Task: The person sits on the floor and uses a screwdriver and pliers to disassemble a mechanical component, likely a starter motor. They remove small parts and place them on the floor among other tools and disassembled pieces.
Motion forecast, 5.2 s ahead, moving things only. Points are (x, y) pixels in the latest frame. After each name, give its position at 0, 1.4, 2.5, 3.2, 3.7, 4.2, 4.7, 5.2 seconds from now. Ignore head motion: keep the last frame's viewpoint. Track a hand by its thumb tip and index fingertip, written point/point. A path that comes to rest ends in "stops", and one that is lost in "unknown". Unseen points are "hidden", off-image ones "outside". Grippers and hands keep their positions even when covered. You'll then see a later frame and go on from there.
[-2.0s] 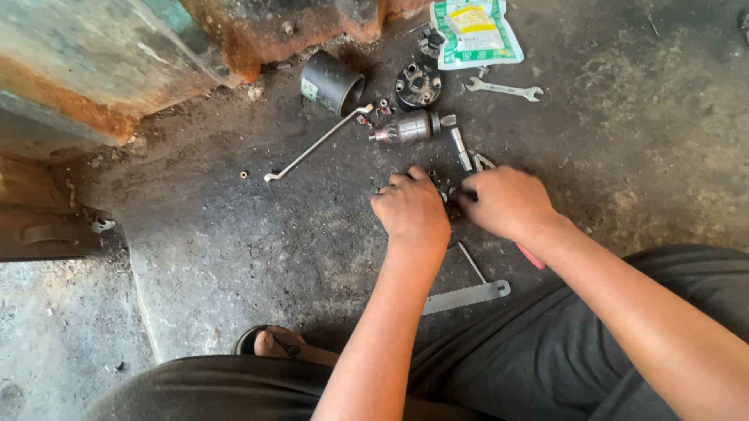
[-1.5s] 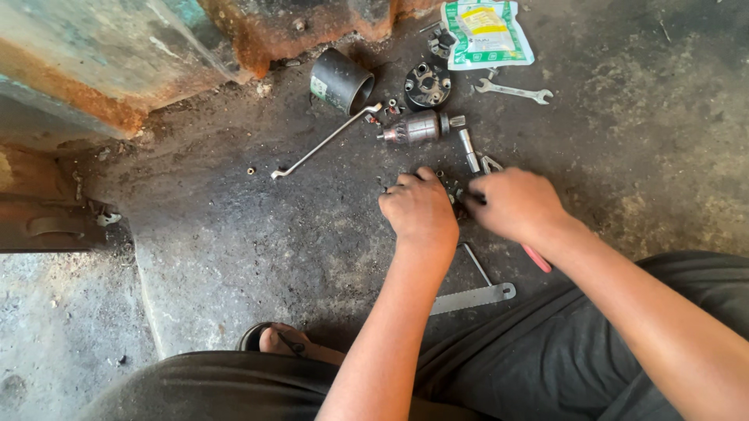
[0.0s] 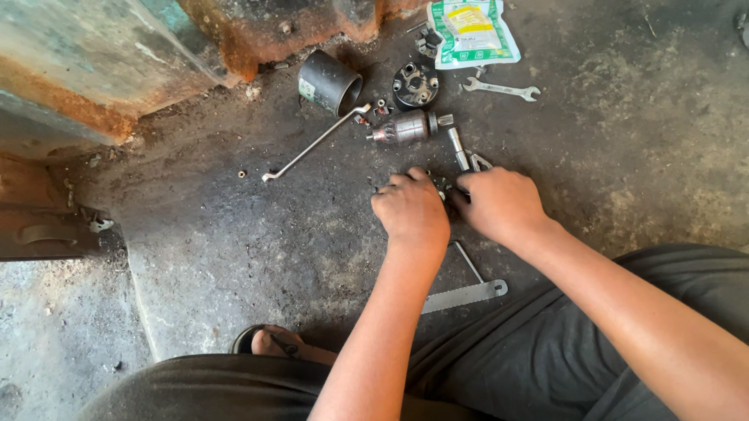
left hand: (426, 205)/(406, 182) (444, 217)/(409, 182) (438, 215)/(413, 187) (439, 220)/(412, 188) (438, 215)/(413, 188) stops
right hand: (456, 196)/(468, 199) (461, 196)/(469, 184) stops

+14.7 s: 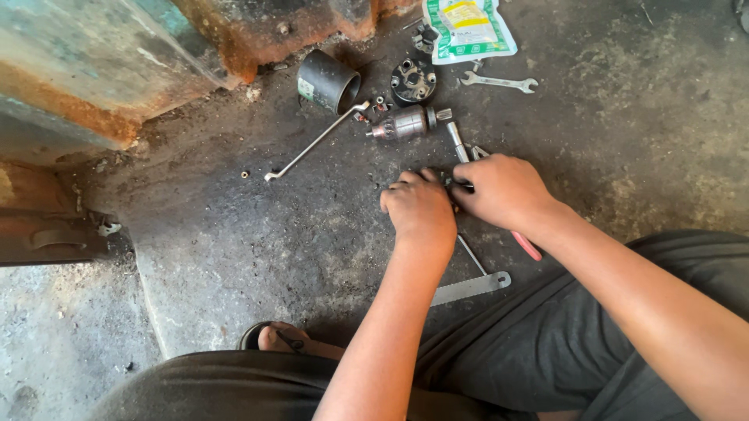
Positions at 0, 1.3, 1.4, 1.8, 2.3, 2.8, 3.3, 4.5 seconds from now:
small black-handled screwdriver: (465, 186) (463, 189) (465, 182) (473, 165) (474, 179) (471, 178) stops
left hand: (444, 207)/(416, 181) (437, 223)/(415, 174) (435, 219)/(413, 176) (420, 200)/(415, 189) (434, 229)/(416, 183) (425, 206)/(416, 178) stops
right hand: (456, 193)/(466, 190) (456, 198)/(460, 192) (461, 189)/(470, 186) (467, 172)/(476, 167) (474, 187)/(469, 180) stops

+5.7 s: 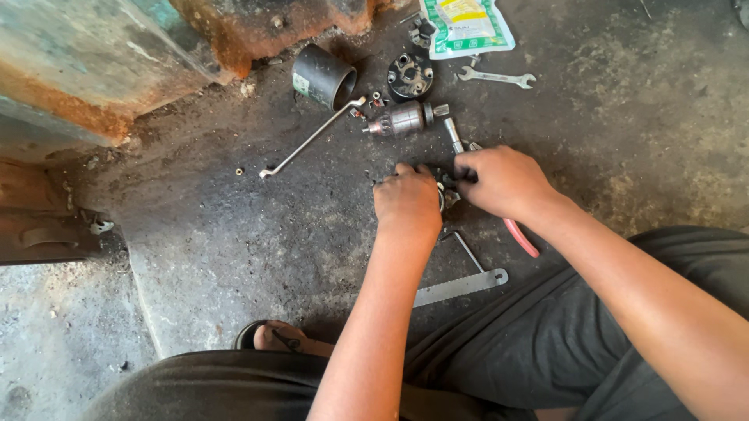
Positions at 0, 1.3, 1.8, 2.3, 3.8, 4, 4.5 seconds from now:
round metal starter motor housing: (442, 198) (447, 193) (443, 197) (445, 195) (428, 201) stops
left hand: (424, 208)/(414, 177) (427, 203)/(417, 177) (422, 200)/(414, 177) (425, 204)/(415, 179) (430, 195)/(401, 174) (390, 187)/(397, 175) (396, 192)/(396, 173)

